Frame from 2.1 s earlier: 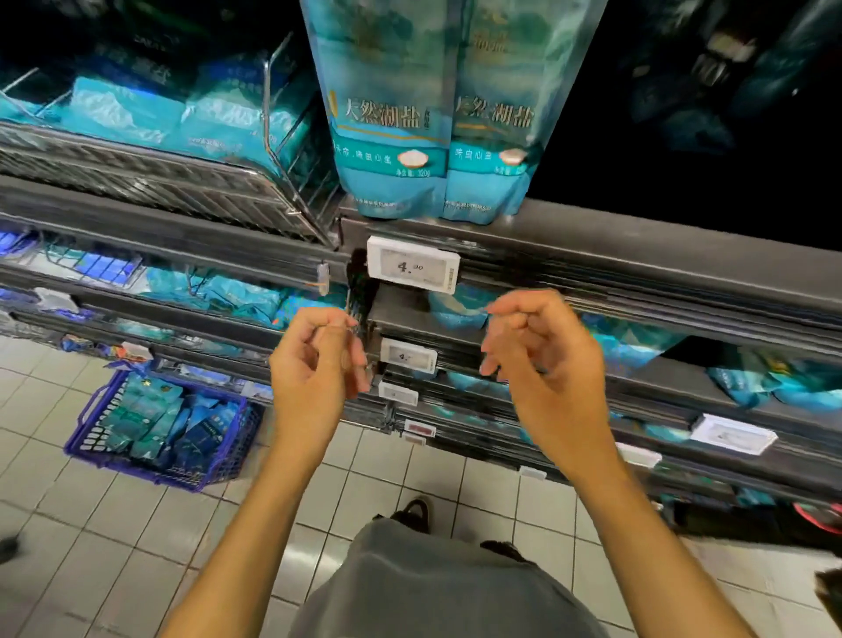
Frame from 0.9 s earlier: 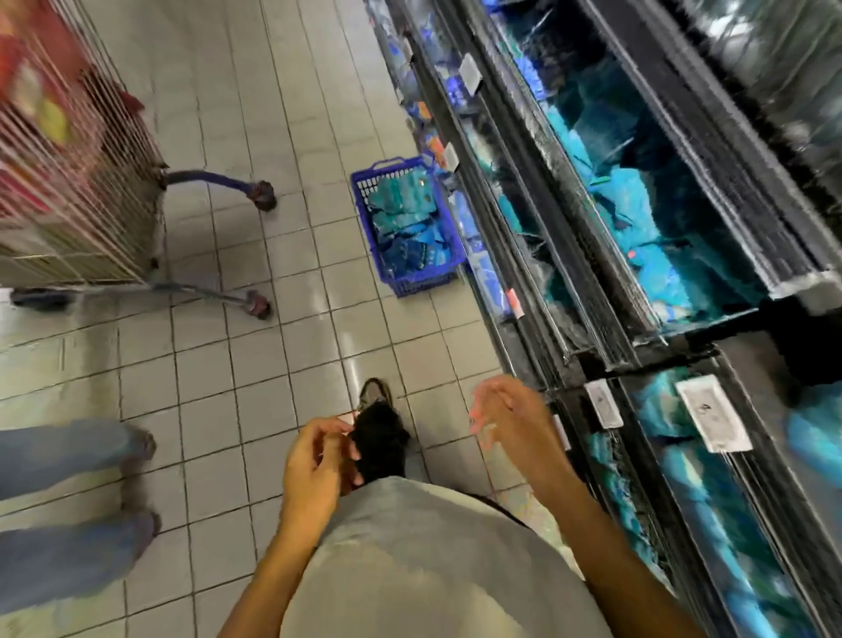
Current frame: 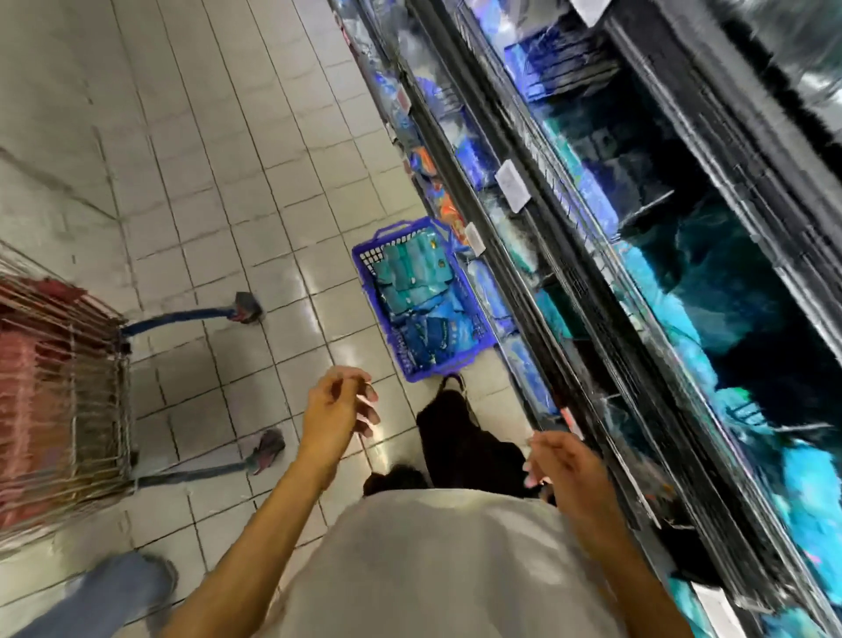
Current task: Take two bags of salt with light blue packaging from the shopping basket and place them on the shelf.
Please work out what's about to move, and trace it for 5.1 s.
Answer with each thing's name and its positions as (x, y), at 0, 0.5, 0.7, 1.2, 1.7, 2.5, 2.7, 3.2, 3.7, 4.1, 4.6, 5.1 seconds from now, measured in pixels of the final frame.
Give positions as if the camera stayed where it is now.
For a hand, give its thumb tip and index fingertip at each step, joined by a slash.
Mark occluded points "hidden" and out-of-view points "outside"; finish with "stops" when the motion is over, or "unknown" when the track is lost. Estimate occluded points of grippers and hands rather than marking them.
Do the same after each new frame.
light teal salt pouch: hidden hidden hidden (403, 243) (409, 252) (344, 280) (336, 260) (367, 173) (542, 290) (660, 522) outside hidden
light teal salt pouch: hidden hidden hidden (411, 260) (418, 273) (398, 271) (394, 248) (473, 218) (594, 395) outside outside hidden
left hand: (351, 384)/(368, 384) (340, 277)/(356, 281) (352, 265)/(365, 271) (387, 254)/(387, 260) (413, 262)/(405, 262) (357, 299)/(354, 303) (343, 274)/(347, 282) (371, 176)/(380, 200) (539, 300)/(537, 308) (633, 531)/(643, 517) outside unknown
right hand: (532, 449)/(527, 451) (444, 289)/(439, 288) (420, 280)/(418, 276) (408, 283)/(406, 293) (413, 273)/(419, 284) (404, 311)/(400, 299) (403, 298)/(399, 276) (466, 238)/(470, 230) (618, 405)/(613, 389) outside outside unknown

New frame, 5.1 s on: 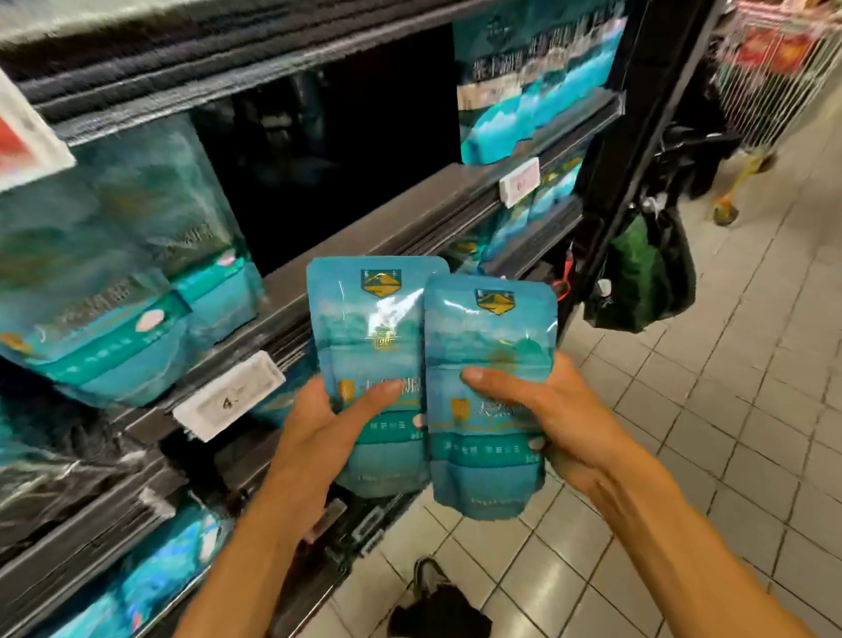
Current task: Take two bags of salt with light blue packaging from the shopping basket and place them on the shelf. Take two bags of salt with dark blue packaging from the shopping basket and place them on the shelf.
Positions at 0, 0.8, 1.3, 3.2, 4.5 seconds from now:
light teal salt pouch: (372, 372) (289, 197) (256, 219) (302, 193) hidden
light teal salt pouch: (488, 392) (350, 178) (308, 207) (322, 169) hidden
left hand: (399, 384)/(387, 357) (328, 242)/(312, 227) (264, 261)/(261, 247) (272, 166)/(272, 162) outside
right hand: (470, 380)/(463, 346) (310, 137)/(312, 118) (261, 168)/(263, 147) (291, 160)/(284, 152) (417, 577)/(426, 589)

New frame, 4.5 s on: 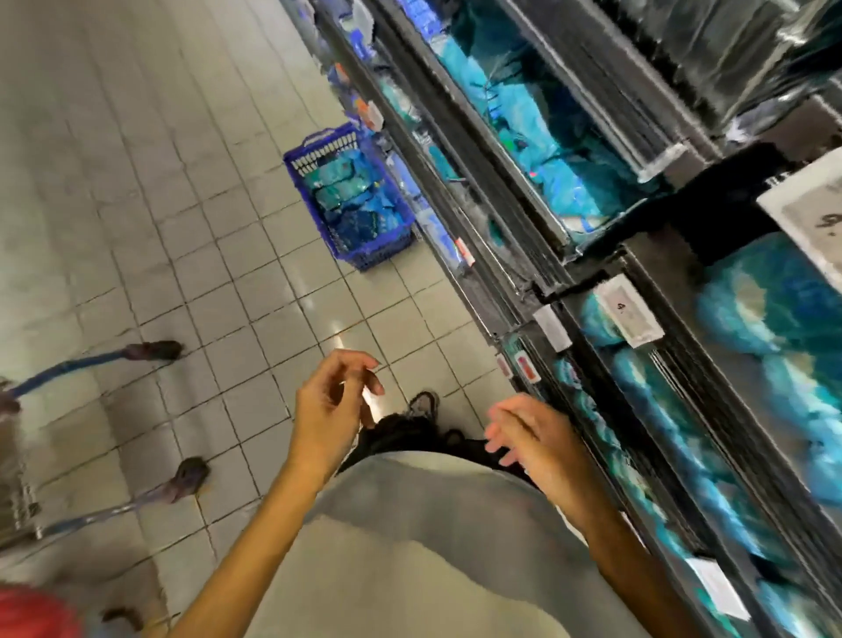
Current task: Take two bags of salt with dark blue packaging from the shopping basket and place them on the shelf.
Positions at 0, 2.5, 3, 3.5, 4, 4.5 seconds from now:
light teal salt pouch: hidden hidden (301, 154) (215, 88) (244, 11) (329, 181)
light teal salt pouch: hidden (346, 196) (333, 177) (273, 92) (307, 64) (266, 278)
right hand: (496, 412)/(485, 418) (336, 190)/(348, 200) (329, 174)/(339, 171) (268, 88)/(273, 88) (286, 46)/(325, 69) (262, 262)/(301, 290)

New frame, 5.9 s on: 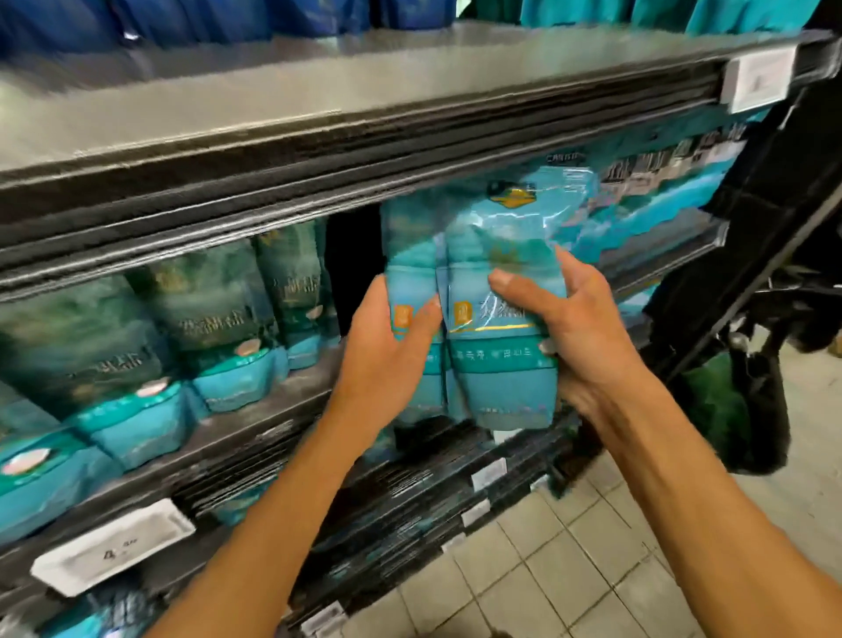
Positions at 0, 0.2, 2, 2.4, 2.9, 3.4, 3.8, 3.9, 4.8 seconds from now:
light teal salt pouch: (417, 300) (402, 305) hidden hidden hidden (358, 274) (358, 274) (358, 274) hidden
light teal salt pouch: (508, 303) (476, 296) (394, 274) (407, 279) (404, 281) (419, 258) (419, 258) (419, 258) hidden
left hand: (431, 302)/(433, 283) (421, 271)/(395, 299) unknown
right hand: (490, 283)/(487, 259) (470, 239)/(485, 222) (390, 220)/(389, 223) (403, 224)/(396, 213) (406, 264)/(402, 239) (466, 400)/(462, 416) (428, 573)/(427, 591) (420, 598)/(421, 616) outside

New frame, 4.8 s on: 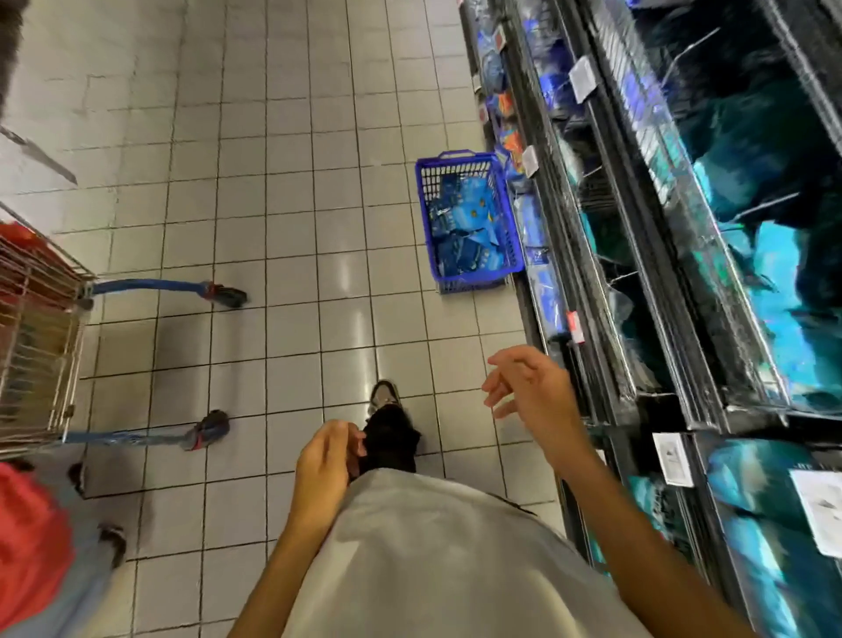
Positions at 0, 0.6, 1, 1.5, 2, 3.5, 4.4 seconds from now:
dark blue salt pouch: hidden (460, 213) (460, 213) (460, 213) (460, 222) outside hidden
dark blue salt pouch: hidden hidden (480, 267) (480, 267) (478, 267) (569, 4) hidden
left hand: (340, 423)/(367, 436) (405, 187)/(414, 205) (429, 170)/(438, 176) (443, 220)/(440, 218) (456, 236)/(443, 222) outside unknown
right hand: (500, 367)/(489, 370) (537, 271)/(530, 263) (508, 199)/(497, 201) (478, 242)/(474, 256) (472, 250)/(472, 264) outside/(564, 21) unknown

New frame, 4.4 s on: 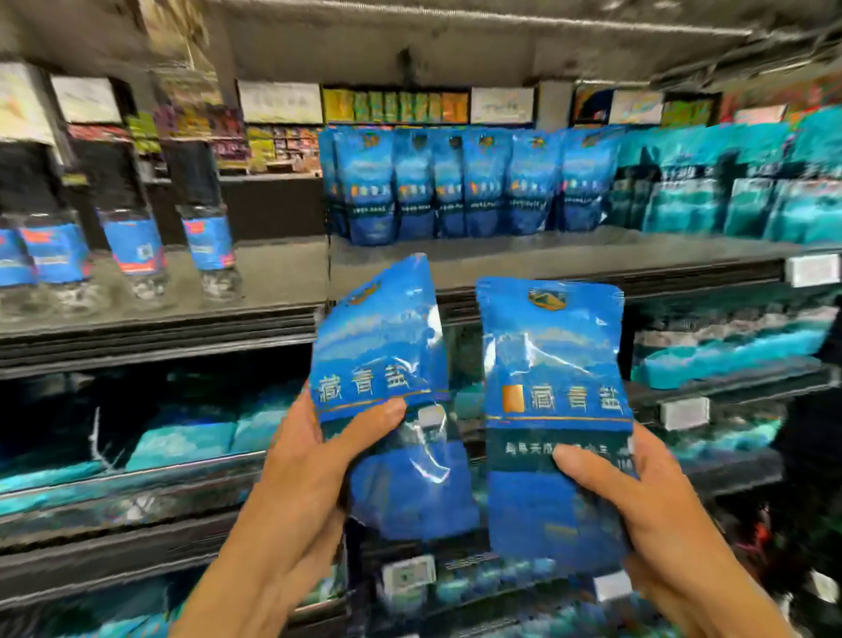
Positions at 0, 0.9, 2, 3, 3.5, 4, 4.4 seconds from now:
dark blue salt pouch: (389, 401) (360, 165) (367, 189) (363, 206) hidden hidden hidden
dark blue salt pouch: (555, 418) (445, 166) (425, 186) (400, 205) hidden hidden hidden
left hand: (414, 431)/(394, 370) (374, 172)/(371, 159) (386, 234)/(367, 212) (284, 355)/(283, 348) outside outside unknown
right hand: (564, 487)/(538, 416) (435, 191)/(436, 177) (426, 225)/(451, 200) (334, 385)/(312, 381) outside outside outside

